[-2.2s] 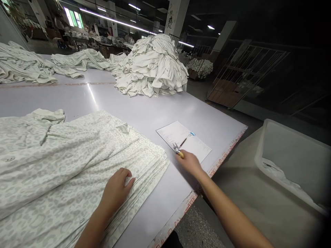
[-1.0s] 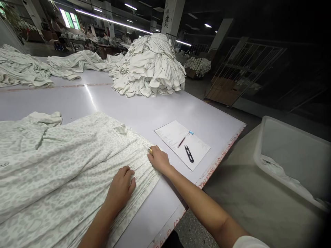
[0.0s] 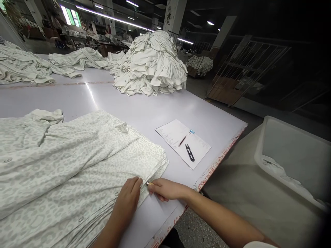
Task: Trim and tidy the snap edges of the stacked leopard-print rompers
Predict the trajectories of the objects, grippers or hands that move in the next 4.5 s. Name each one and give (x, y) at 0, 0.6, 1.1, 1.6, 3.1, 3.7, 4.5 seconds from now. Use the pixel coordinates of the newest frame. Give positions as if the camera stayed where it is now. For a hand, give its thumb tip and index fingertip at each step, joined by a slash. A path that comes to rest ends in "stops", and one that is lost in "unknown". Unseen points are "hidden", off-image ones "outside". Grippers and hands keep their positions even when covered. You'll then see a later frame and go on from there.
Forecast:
wooden-handled awl tool: (149, 184) (148, 179) (124, 199) (129, 203) (95, 247) outside outside
left hand: (140, 188)/(144, 184) (132, 181)/(127, 187) (117, 202)/(120, 199) (118, 187)/(117, 196) (86, 204)/(82, 223) outside outside
right hand: (147, 185)/(151, 194) (147, 171)/(145, 180) (123, 198)/(125, 209) (129, 211)/(137, 219) outside outside outside

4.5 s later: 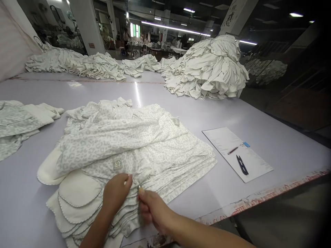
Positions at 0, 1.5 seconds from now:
wooden-handled awl tool: (140, 189) (109, 199)
left hand: (130, 176)/(126, 186) (98, 195)/(100, 181)
right hand: (140, 191)/(141, 202) (107, 197)/(106, 208)

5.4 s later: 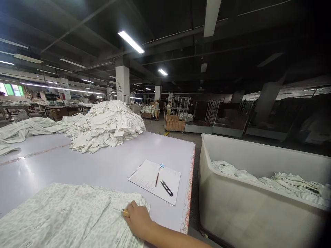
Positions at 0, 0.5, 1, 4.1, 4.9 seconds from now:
stack of leopard-print rompers: (67, 220) hidden outside stops
right hand: (125, 219)/(127, 212) (125, 224)/(127, 219) unknown

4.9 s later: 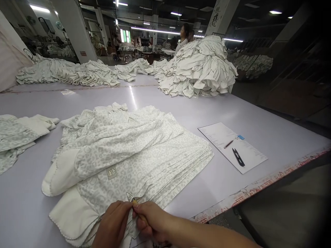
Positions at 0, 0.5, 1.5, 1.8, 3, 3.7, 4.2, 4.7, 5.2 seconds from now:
wooden-handled awl tool: (134, 203) (144, 216) (163, 187) (165, 195) (186, 186) (179, 175) (194, 192) (203, 156) (203, 149)
left hand: (128, 211)/(133, 205) (127, 184)/(124, 197) (155, 183)/(154, 182) (155, 180)/(153, 180) (162, 175)/(158, 173) (176, 174)/(175, 171) (174, 160)/(169, 170) (181, 178)/(181, 173) (189, 173)/(188, 175)
right hand: (137, 206)/(135, 217) (141, 221)/(147, 237) (164, 192)/(163, 199) (164, 199)/(165, 207) (185, 191)/(178, 186) (182, 178)/(181, 183) (191, 193)/(196, 204) (204, 157)/(205, 156) (204, 151)/(203, 150)

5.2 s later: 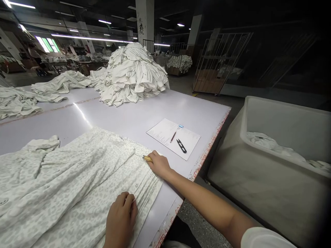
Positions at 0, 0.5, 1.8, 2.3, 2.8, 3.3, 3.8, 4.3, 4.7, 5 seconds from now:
wooden-handled awl tool: (147, 159) (147, 196) (114, 152) (103, 140) (153, 176) (150, 188) (152, 187) (152, 190) (153, 190) (148, 186)
stack of leopard-print rompers: (70, 190) (70, 190) (82, 170) (65, 189) (74, 187) stops
left hand: (134, 199)/(135, 200) (136, 187)/(136, 189) unknown
right hand: (148, 161)/(148, 160) (146, 201)/(151, 208) (114, 155)/(118, 154) (101, 144)/(101, 141) (151, 178)/(152, 182) (148, 191)/(153, 198) (155, 193)/(157, 195) (152, 193)/(155, 196) (151, 192)/(154, 196) (148, 189)/(150, 190)

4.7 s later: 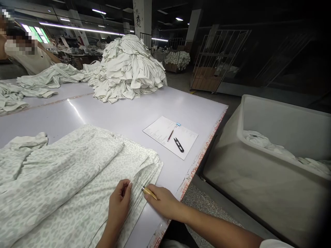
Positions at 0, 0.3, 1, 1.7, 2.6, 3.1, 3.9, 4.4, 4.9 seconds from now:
wooden-handled awl tool: (149, 192) (144, 188) (153, 205) (133, 217) (128, 205) outside (108, 240) outside outside
left hand: (132, 184)/(132, 181) (138, 193)/(139, 192) (133, 175)/(131, 188) (113, 209)/(113, 205) (115, 209)/(110, 222) outside/(95, 245) outside outside outside
right hand: (147, 194)/(150, 199) (143, 191)/(146, 192) (154, 211)/(157, 212) (131, 220)/(137, 220) (129, 211)/(134, 217) outside (105, 241)/outside outside outside

